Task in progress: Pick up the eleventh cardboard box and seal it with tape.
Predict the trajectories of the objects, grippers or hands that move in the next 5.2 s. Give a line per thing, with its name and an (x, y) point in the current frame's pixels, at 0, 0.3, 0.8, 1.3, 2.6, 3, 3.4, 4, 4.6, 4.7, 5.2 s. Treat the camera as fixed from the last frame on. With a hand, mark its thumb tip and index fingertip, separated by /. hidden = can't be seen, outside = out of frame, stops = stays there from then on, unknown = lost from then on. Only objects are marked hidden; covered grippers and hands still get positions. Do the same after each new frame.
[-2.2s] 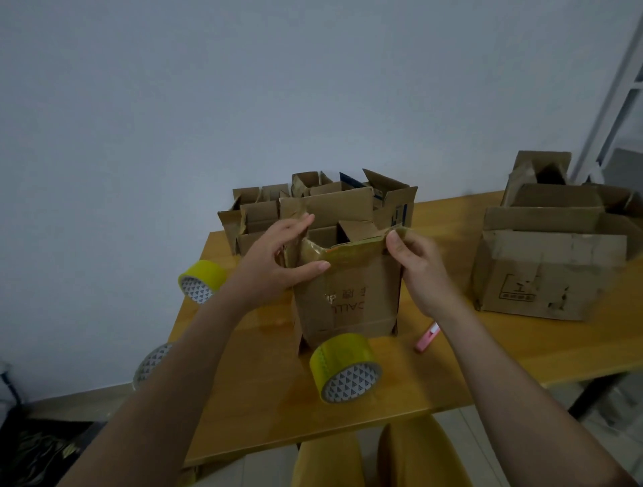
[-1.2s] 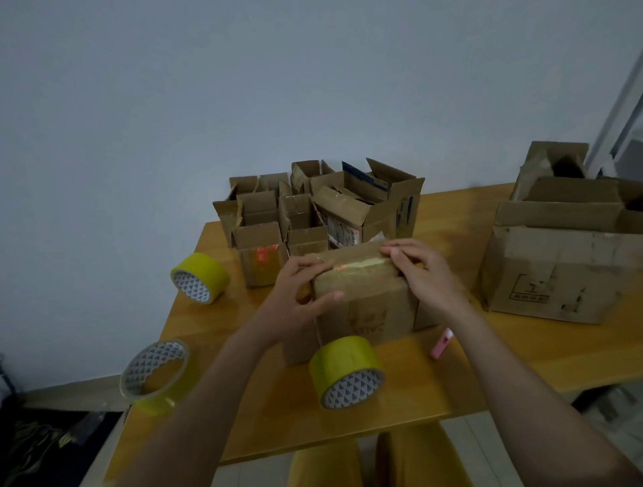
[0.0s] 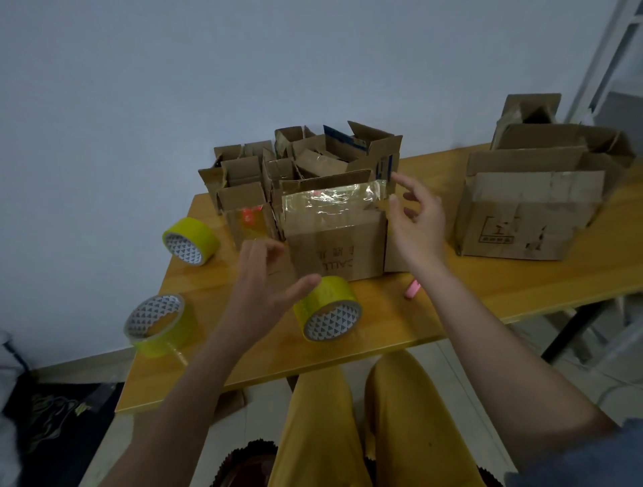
yellow tape roll: (328, 308) (328, 307) (331, 288) (312, 185) (317, 173) (331, 177) (333, 179) (344, 185) (331, 191) (334, 189) (304, 194)
left hand: (321, 275)/(291, 252) (335, 337)/(313, 291) (322, 301)/(313, 286) (305, 203)/(298, 188) (299, 169)/(297, 182) (318, 173)/(304, 181) (321, 174)/(303, 184) (337, 182)/(309, 182) (335, 214)/(310, 198) (333, 212)/(316, 195) (299, 210)/(293, 202)
right hand: (392, 195)/(391, 170) (387, 231)/(378, 230) (347, 326)/(341, 297) (368, 248)/(353, 249) (368, 183)/(361, 197) (378, 187)/(372, 199) (382, 188)/(378, 211) (373, 203)/(381, 220) (373, 214)/(364, 200) (374, 215)/(362, 205) (386, 214)/(365, 202)

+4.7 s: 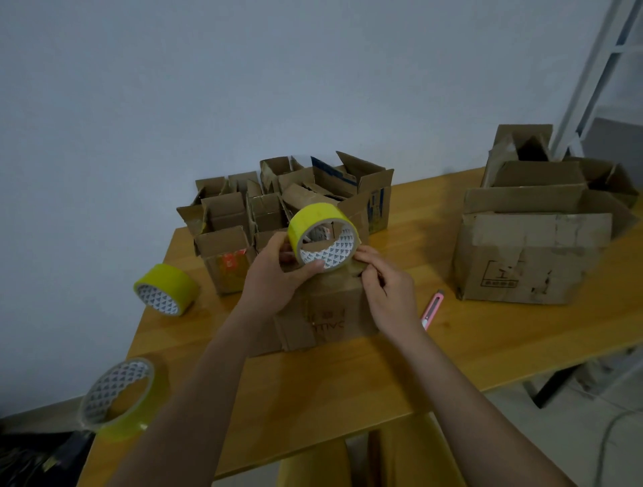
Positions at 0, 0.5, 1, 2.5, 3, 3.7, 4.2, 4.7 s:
brown cardboard box with red lettering and yellow tape strip: (327, 301) (328, 294) (323, 295) (327, 294) (334, 287) stops
yellow tape roll: (323, 236) (290, 245) (262, 253) (242, 350) (266, 351) (271, 357) stops
pink utility knife: (432, 311) (432, 311) (432, 311) (432, 311) (432, 311) (413, 320) (403, 325) (359, 335)
left hand: (323, 263)/(303, 242) (284, 266)/(278, 252) (251, 262)/(250, 236) (252, 357)/(238, 313) (274, 333)/(257, 308) (284, 303)/(283, 315) (280, 303)/(279, 310) (280, 304)/(282, 309)
right hand: (368, 265)/(354, 251) (380, 260)/(357, 247) (353, 255)/(343, 254) (305, 291)/(302, 256) (295, 287)/(310, 265) (373, 261)/(366, 249) (416, 326)/(415, 320) (338, 327)/(339, 329)

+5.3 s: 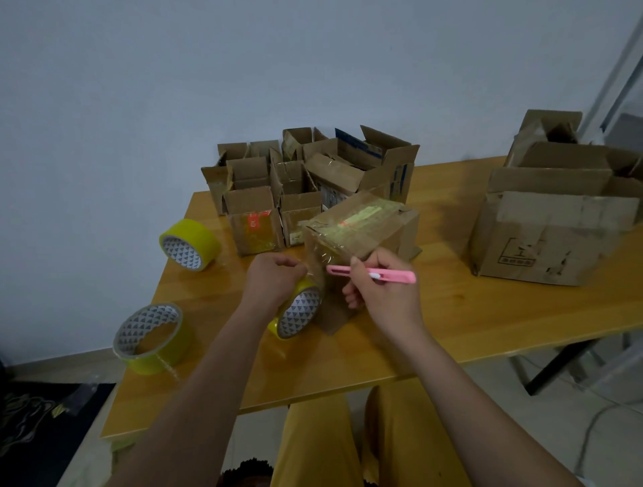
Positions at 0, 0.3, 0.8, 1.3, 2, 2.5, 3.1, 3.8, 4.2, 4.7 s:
brown cardboard box with red lettering and yellow tape strip: (362, 244) (362, 244) (362, 244) (361, 243) (364, 243) (364, 243) (364, 243) (363, 245) (363, 250) (347, 257)
yellow tape roll: (294, 308) (294, 310) (294, 309) (294, 310) (259, 328) (223, 278) (222, 277) (214, 275) stops
pink utility knife: (372, 274) (388, 295) (419, 299) (473, 284) stops
left hand: (306, 261)/(308, 267) (304, 263)/(306, 271) (306, 262)/(306, 268) (308, 264)/(308, 270) (264, 274)/(273, 285) (223, 279)/(213, 246) (240, 271)/(242, 242) (357, 225)/(305, 226) (345, 238)/(331, 228) (335, 218)/(299, 228)
right hand: (353, 263)/(356, 279) (368, 282)/(381, 299) (432, 302)/(428, 279) (322, 251)/(338, 224) (272, 284)/(279, 295) (252, 266)/(251, 276) (273, 268)/(274, 261) (418, 277)/(423, 274) (408, 187)/(398, 191) (347, 213)/(379, 212)

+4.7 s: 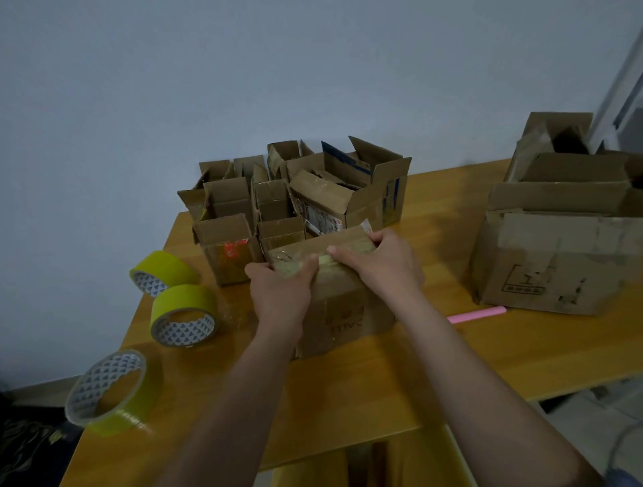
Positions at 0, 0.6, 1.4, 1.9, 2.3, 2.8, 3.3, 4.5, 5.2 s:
brown cardboard box with red lettering and yellow tape strip: (332, 289) (333, 284) (337, 308) (338, 310) (333, 307) (340, 299) (328, 297) (272, 283) (272, 283)
wide cardboard box with black printed symbols: (555, 253) (555, 253) (555, 253) (555, 253) (555, 253) (555, 253) (555, 253) (555, 253) (487, 229)
left hand: (314, 250)/(275, 261) (299, 256)/(271, 260) (275, 302)/(277, 281) (271, 313)/(289, 290) (265, 313)/(279, 302) (290, 321)/(275, 298) (238, 306)/(260, 280) (398, 303)/(403, 281) (406, 245)/(380, 228)
right hand: (327, 244)/(365, 239) (353, 244)/(376, 234) (404, 298)/(402, 277) (397, 316)/(390, 282) (395, 305)/(388, 284) (390, 307)/(390, 282) (383, 317)/(377, 286) (581, 288)/(642, 261) (474, 247)/(532, 241)

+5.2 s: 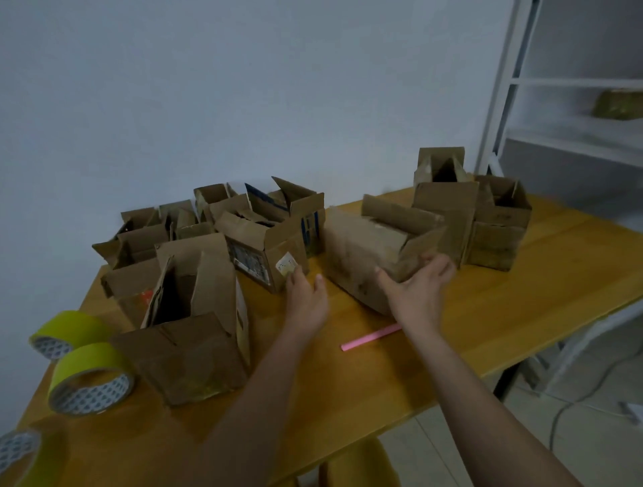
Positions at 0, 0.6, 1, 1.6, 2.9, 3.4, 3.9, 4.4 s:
wide cardboard box with black printed symbols: (380, 251) (373, 222) (353, 209) (345, 201) stops
cardboard box with shipping label and small white sticker: (261, 248) (266, 238) (265, 235) (262, 243) (249, 248) stops
tall cardboard box with open flaps: (444, 201) (444, 201) (444, 201) (444, 201) (438, 204) (426, 225) (318, 244) (317, 240)
left hand: (320, 272)/(299, 259) (313, 255)/(296, 246) (302, 260)/(276, 244) (299, 283)/(297, 268) (336, 297)/(327, 271) (342, 302)/(330, 272) (320, 287)/(323, 300) (377, 279)/(382, 270)
right hand: (377, 268)/(421, 257) (359, 247)/(404, 231) (351, 225)/(381, 211) (322, 264)/(302, 245) (440, 206)/(473, 198) (451, 224)/(453, 224) (360, 231)/(363, 229) (448, 250)/(474, 238)

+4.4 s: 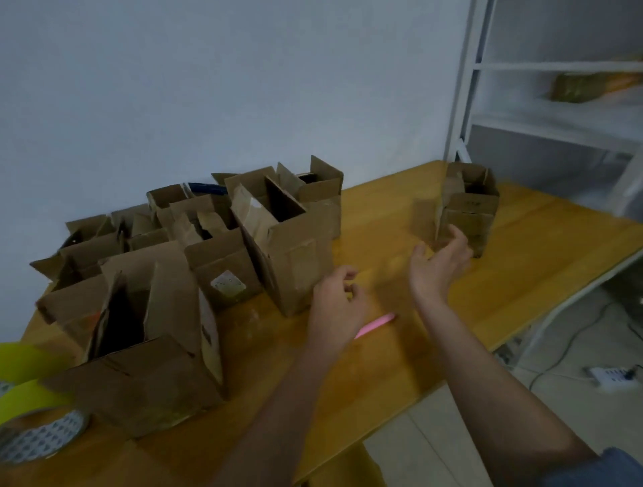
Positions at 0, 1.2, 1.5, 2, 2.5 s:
small cardboard box with glossy taped end: (467, 209) (431, 240) (431, 257) (308, 345) (239, 343)
left hand: (354, 278)/(358, 268) (396, 248)/(407, 249) (384, 261)/(393, 259) (243, 362)/(267, 340) (212, 378)/(219, 373)
right hand: (424, 242)/(448, 227) (472, 236)/(448, 241) (479, 245)/(451, 250) (366, 306)/(333, 336) (301, 321)/(287, 340)

